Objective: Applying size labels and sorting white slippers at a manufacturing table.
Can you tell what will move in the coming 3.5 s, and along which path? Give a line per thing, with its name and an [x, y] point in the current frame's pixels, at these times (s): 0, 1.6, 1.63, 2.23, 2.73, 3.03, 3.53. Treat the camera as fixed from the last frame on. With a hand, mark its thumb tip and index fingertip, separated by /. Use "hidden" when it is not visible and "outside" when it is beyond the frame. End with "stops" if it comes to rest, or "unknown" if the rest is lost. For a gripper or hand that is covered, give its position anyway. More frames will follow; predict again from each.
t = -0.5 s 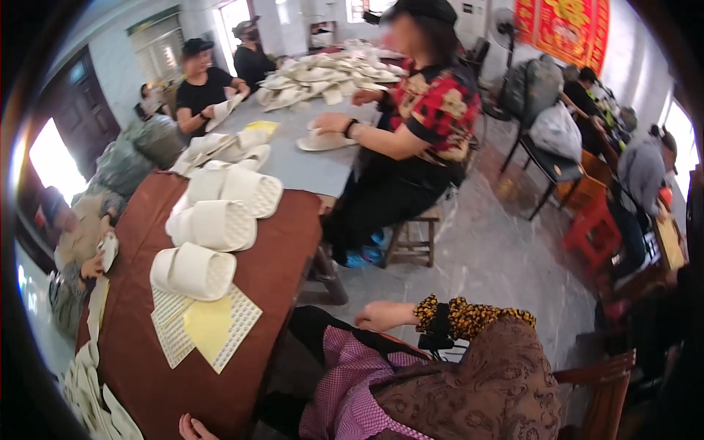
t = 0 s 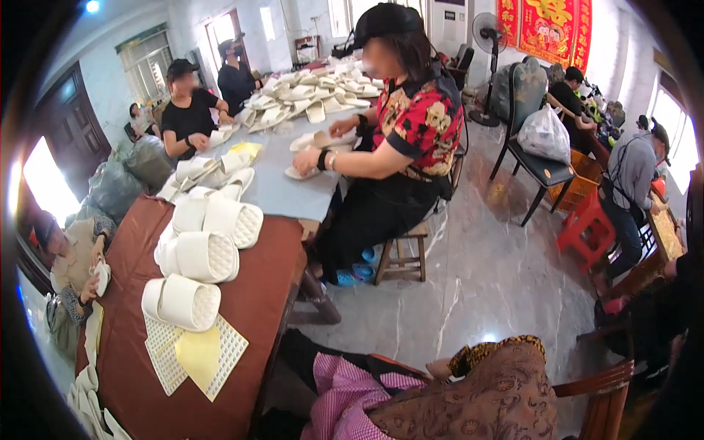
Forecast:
white slipper: hidden hidden hidden [128, 387] [146, 381] [148, 377] [146, 392]
left hand: outside/[186, 439] outside unknown
right hand: [433, 379]/[432, 369] [302, 390]/[286, 390] [297, 388]/[280, 389] [251, 359]/[241, 361] [254, 364]/[242, 366] [255, 368]/[244, 369] [249, 359]/[239, 359]

